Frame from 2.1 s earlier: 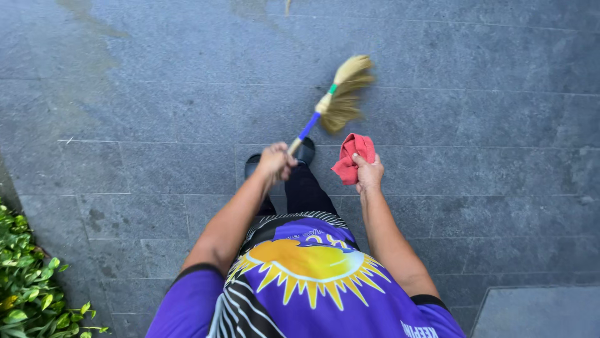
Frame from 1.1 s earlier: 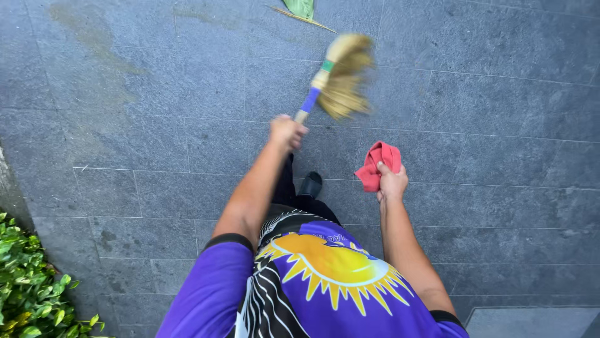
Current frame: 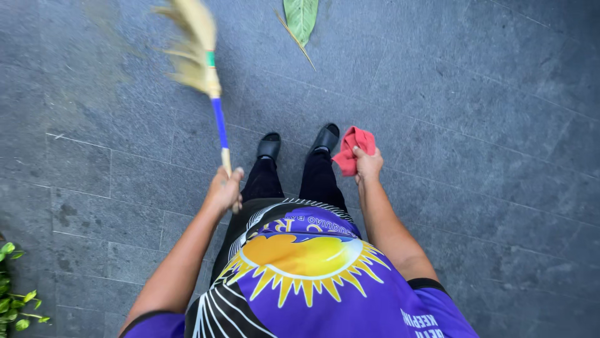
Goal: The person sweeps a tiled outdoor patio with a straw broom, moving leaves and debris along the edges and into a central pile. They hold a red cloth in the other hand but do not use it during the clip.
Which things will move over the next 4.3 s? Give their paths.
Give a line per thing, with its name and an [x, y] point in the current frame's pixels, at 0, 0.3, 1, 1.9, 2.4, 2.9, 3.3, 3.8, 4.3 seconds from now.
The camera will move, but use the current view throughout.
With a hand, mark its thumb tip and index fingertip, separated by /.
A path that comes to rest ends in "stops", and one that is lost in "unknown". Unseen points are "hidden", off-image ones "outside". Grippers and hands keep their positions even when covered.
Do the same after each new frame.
straw broom with blue handle: [215, 95] [338, 110] [352, 56] outside outside outside outside outside outside
red cloth: [353, 150] [387, 146] [408, 130] [383, 44] [397, 26] outside outside outside outside
large green leaf: [301, 18] [301, 18] hidden outside outside stops
left hand: [239, 171]/[234, 174] [296, 159]/[296, 161] [333, 143]/[327, 124] [224, 55]/[216, 39] [254, 27]/[245, 12] outside outside outside outside
right hand: [355, 145]/[363, 139] [390, 143]/[398, 137] [410, 126]/[417, 120] [385, 40]/[395, 34] [399, 20]/[409, 14] outside outside outside outside

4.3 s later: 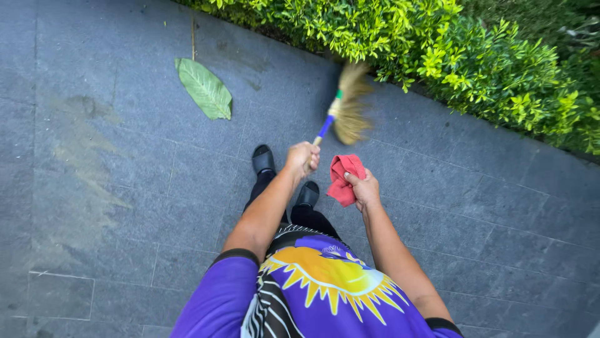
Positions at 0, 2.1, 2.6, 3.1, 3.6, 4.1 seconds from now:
straw broom with blue handle: [333, 114] [201, 74] [197, 75] [195, 64] [193, 56] [123, 83]
red cloth: [345, 178] [237, 106] [238, 106] [236, 95] [235, 96] [232, 79]
right hand: [346, 172]/[351, 165] [232, 98]/[228, 95] [230, 99]/[232, 100] [230, 89]/[231, 93] [233, 96]/[232, 94] [223, 75]/[223, 65]

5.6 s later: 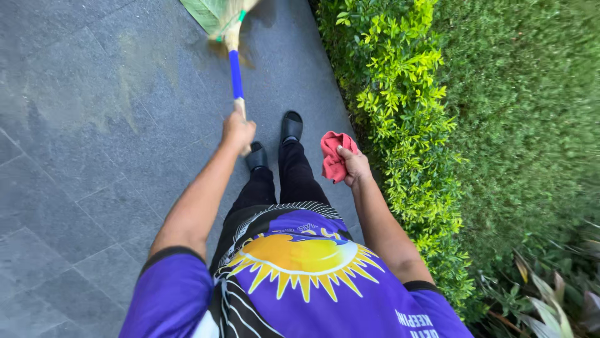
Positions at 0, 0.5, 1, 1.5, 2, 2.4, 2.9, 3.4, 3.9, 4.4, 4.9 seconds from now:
straw broom with blue handle: [232, 49] [320, 87] [301, 37] outside outside outside outside outside outside outside outside
red cloth: [337, 155] [361, 127] [369, 118] [354, 83] [310, 29] [304, 16] outside outside outside outside outside
large green leaf: [206, 13] outside outside outside outside outside outside outside outside outside outside
left hand: [252, 121]/[241, 110] [305, 113]/[306, 116] [287, 117]/[276, 100] outside [181, 7]/[174, 2] outside outside outside outside outside outside
right hand: [339, 147]/[340, 141] [363, 117]/[363, 112] [370, 108]/[368, 104] [355, 73]/[355, 68] [311, 14]/[315, 11] outside outside outside outside outside outside

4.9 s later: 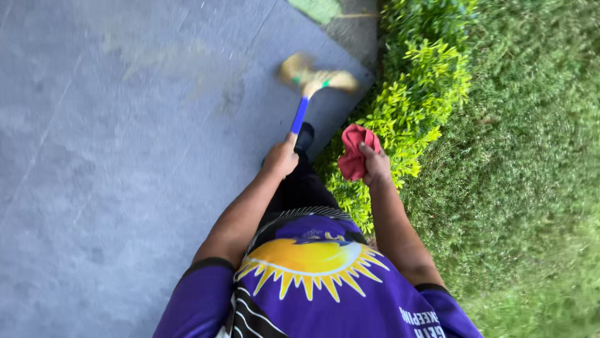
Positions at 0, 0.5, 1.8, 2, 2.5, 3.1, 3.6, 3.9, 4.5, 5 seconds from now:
straw broom with blue handle: [306, 96] [191, 221] outside outside [379, 24] outside outside outside outside outside
red cloth: [357, 151] [326, 154] [409, 96] [410, 104] [408, 87] [417, 98] [403, 53] [409, 43] [404, 53] [388, 38]
large green leaf: [316, 8] [316, 8] [316, 8] [316, 8] [316, 8] outside outside outside stops
left hand: [293, 151]/[296, 132] [204, 283]/[210, 282] [361, 28]/[357, 30] [367, 39]/[366, 41] [361, 72]/[360, 71] [320, 38]/[320, 41] [334, 5]/[336, 7] [287, 5]/outside outside [320, 23]/[320, 32]
right hand: [362, 145]/[364, 139] [328, 145]/[329, 138] [413, 85]/[413, 81] [414, 93]/[414, 90] [416, 78]/[415, 75] [426, 88]/[426, 87] [411, 41]/[411, 43] [417, 32]/[417, 33] [412, 41]/[414, 41] [395, 28]/[397, 29]

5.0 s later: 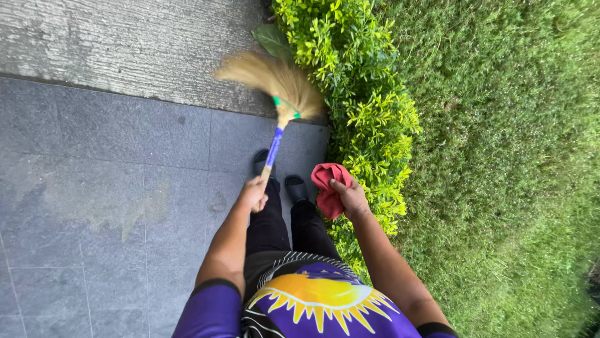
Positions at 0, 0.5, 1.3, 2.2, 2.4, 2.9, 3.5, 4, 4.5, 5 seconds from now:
straw broom with blue handle: [281, 126] [263, 87] [290, 130] [224, 275] [223, 275] [190, 324] [180, 259] outside [257, 227] [166, 313]
red cloth: [330, 189] [342, 191] [339, 199] [322, 222] [306, 244] [290, 248] [280, 262] [310, 227] [327, 214] [292, 222]
left hand: [265, 180]/[269, 182] [263, 130]/[263, 134] [285, 202]/[285, 193] [273, 332]/[257, 320] [260, 301]/[254, 292] outside [220, 290]/[219, 289] outside [276, 269]/[274, 267] [220, 316]/[216, 315]
right hand: [332, 181]/[333, 172] [345, 181]/[346, 172] [341, 193]/[342, 184] [321, 220]/[321, 210] [303, 238]/[302, 228] [285, 246]/[286, 235] [274, 259]/[274, 247] [308, 223]/[307, 213] [325, 210]/[324, 200] [290, 219]/[290, 208]

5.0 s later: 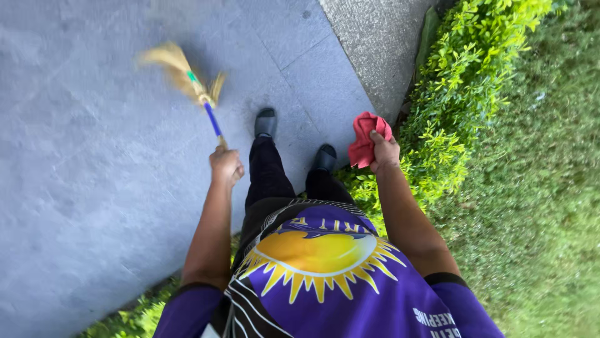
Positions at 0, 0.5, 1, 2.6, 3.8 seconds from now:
straw broom with blue handle: [205, 101] [344, 62] [285, 170] [77, 63] outside
red cloth: [367, 138] [361, 159] [315, 231] [219, 86] [269, 24]
left hand: [238, 153]/[234, 150] [267, 120]/[274, 100] [264, 170]/[260, 168] [108, 99]/[100, 97] [181, 40]/[188, 27]
right hand: [373, 132]/[376, 127] [370, 159]/[378, 157] [323, 236]/[332, 236] [220, 74]/[228, 71] [274, 9]/[281, 9]

